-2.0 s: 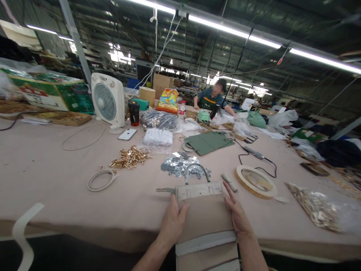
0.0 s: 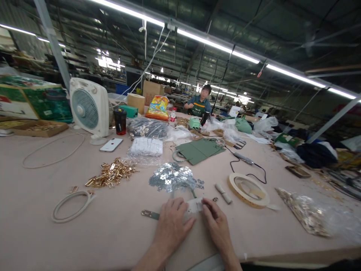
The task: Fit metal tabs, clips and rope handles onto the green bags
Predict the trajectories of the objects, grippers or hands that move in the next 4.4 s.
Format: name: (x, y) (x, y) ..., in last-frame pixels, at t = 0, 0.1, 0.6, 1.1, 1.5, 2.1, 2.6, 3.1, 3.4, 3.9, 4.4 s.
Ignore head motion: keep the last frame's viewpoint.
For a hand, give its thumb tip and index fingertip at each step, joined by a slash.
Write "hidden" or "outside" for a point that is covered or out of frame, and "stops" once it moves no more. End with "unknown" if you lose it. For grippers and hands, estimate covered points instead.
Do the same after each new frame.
bag panel with beige backing and green handle: (195, 237) (195, 236) (191, 234) (192, 239) (193, 241) (199, 243) stops
small silver metal tab: hidden hidden hidden (194, 181) (199, 179) (213, 205) (213, 208) (211, 206) (211, 206) (208, 207) hidden
left hand: (192, 219)/(190, 209) (192, 219)/(190, 209) (192, 218)/(189, 209) (193, 219)/(189, 209) (192, 218)/(190, 208) (193, 220)/(192, 208) (210, 213)/(204, 206) (208, 209)/(206, 207) (208, 209)/(206, 207) (210, 214)/(205, 207) (207, 214)/(204, 206)
right hand: (205, 207)/(203, 200) (211, 198)/(209, 192) (199, 185)/(197, 180) (195, 183)/(195, 183) (200, 180)/(200, 180) (216, 205)/(213, 204) (216, 205)/(213, 204) (214, 206)/(211, 205) (213, 205)/(211, 205) (210, 205)/(208, 205) (206, 204)/(204, 203)

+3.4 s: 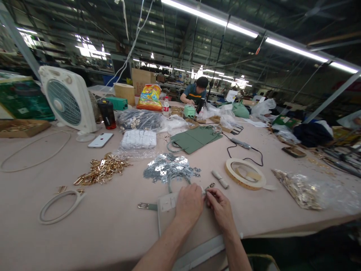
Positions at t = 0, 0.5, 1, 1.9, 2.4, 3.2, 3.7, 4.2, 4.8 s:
left hand: (203, 196)/(201, 195) (205, 201)/(200, 195) (202, 201)/(199, 194) (190, 209)/(188, 200) (183, 207)/(185, 199) (181, 209)/(183, 199) (182, 211)/(183, 199) (182, 210)/(183, 198) (181, 213)/(179, 198)
right hand: (207, 192)/(206, 192) (204, 193)/(202, 192) (201, 192)/(199, 190) (201, 193)/(201, 192) (207, 191)/(207, 187) (194, 172)/(192, 172) (190, 176)/(192, 173) (198, 172)/(196, 169) (197, 177)/(196, 175)

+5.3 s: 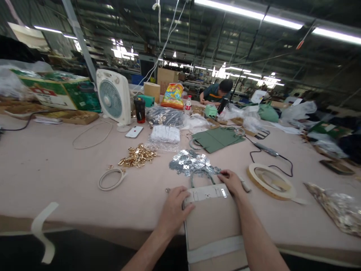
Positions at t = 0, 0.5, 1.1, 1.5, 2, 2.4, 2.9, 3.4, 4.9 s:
bag panel with beige backing and green handle: (213, 224) (213, 217) (213, 221) (211, 225) (208, 226) (208, 227) (209, 222) (210, 217) (209, 224)
small silver metal tab: (218, 173) (214, 170) (213, 171) (203, 181) (189, 193) (188, 196) stops
small silver metal plate: hidden hidden hidden hidden hidden hidden hidden (217, 171) (208, 195)
right hand: (219, 175)/(219, 174) (217, 171)/(216, 169) (214, 171)/(215, 170) (205, 178)/(205, 179) (192, 195)/(192, 197) (191, 194)/(190, 196) (191, 197)/(188, 196) (218, 172)/(218, 171) (210, 192)/(209, 196)

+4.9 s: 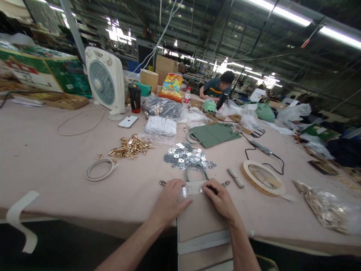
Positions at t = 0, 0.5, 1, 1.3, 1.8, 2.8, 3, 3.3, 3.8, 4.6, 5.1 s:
small silver metal plate: (202, 190) (201, 190) (201, 190) (202, 189) (204, 191) (204, 192) (204, 192) (204, 190) (211, 186) stops
left hand: (189, 200)/(187, 187) (189, 200)/(187, 187) (188, 200)/(188, 186) (194, 199)/(202, 188) (200, 198)/(206, 189) (197, 194)/(205, 188) (200, 192)/(205, 188) (200, 191)/(204, 188) (203, 190)/(203, 190) (201, 186)/(201, 190) (204, 188)/(201, 189)
right hand: (205, 187)/(203, 191) (203, 187)/(202, 190) (203, 189)/(202, 189) (206, 190)/(203, 190) (209, 189)/(206, 189) (210, 191)/(207, 191) (210, 191)/(207, 192) (208, 191)/(207, 193) (214, 187)/(213, 188) stops

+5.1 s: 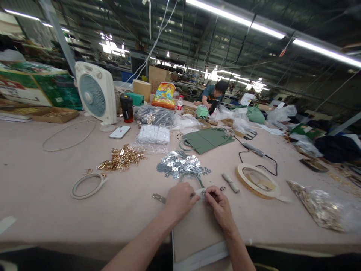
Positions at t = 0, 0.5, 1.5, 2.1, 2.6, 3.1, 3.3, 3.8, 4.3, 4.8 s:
grey wrapped cylindrical hand tool: (231, 183) (231, 183) (231, 183) (231, 183) (231, 183) (231, 183) (231, 183) (231, 181) (231, 187) (231, 196)
small silver metal plate: (204, 195) (203, 196) (197, 200) (195, 201) (194, 201) (196, 198) (196, 200) hidden hidden hidden
left hand: (198, 197)/(195, 198) (197, 195)/(193, 199) (197, 212)/(194, 194) (197, 212)/(194, 195) (197, 211)/(194, 194) (197, 211)/(194, 194) (196, 211)/(194, 193) (205, 214)/(216, 200) (217, 214)/(217, 199) (217, 213)/(216, 200)
right hand: (207, 194)/(206, 196) (207, 195)/(206, 196) (200, 199)/(201, 202) (197, 198)/(198, 201) (197, 199)/(197, 201) (204, 195)/(202, 191) (231, 181)/(235, 176) (232, 183)/(233, 177) unknown

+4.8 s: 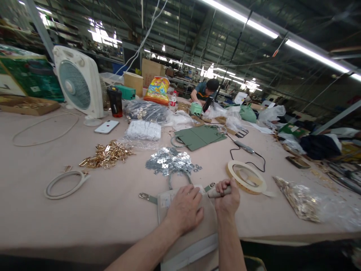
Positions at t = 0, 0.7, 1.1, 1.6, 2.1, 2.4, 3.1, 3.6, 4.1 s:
grey wrapped cylindrical hand tool: (219, 193) (212, 193) (210, 192) (204, 180) (205, 181) (203, 184) (210, 184) (214, 198) (214, 197)
left hand: (205, 210)/(204, 197) (204, 210)/(204, 195) (203, 210)/(203, 196) (203, 209)/(200, 191) (205, 209)/(198, 188) (205, 209)/(198, 188) (204, 209)/(198, 188) (205, 210)/(199, 188) (182, 198)/(187, 188)
right hand: (235, 179)/(228, 186) (229, 184)/(219, 189) (226, 182)/(217, 188) (208, 168)/(204, 178) (210, 163)/(207, 172) (206, 165)/(204, 174) (217, 171)/(213, 180) (229, 185)/(222, 192) (225, 185)/(217, 191)

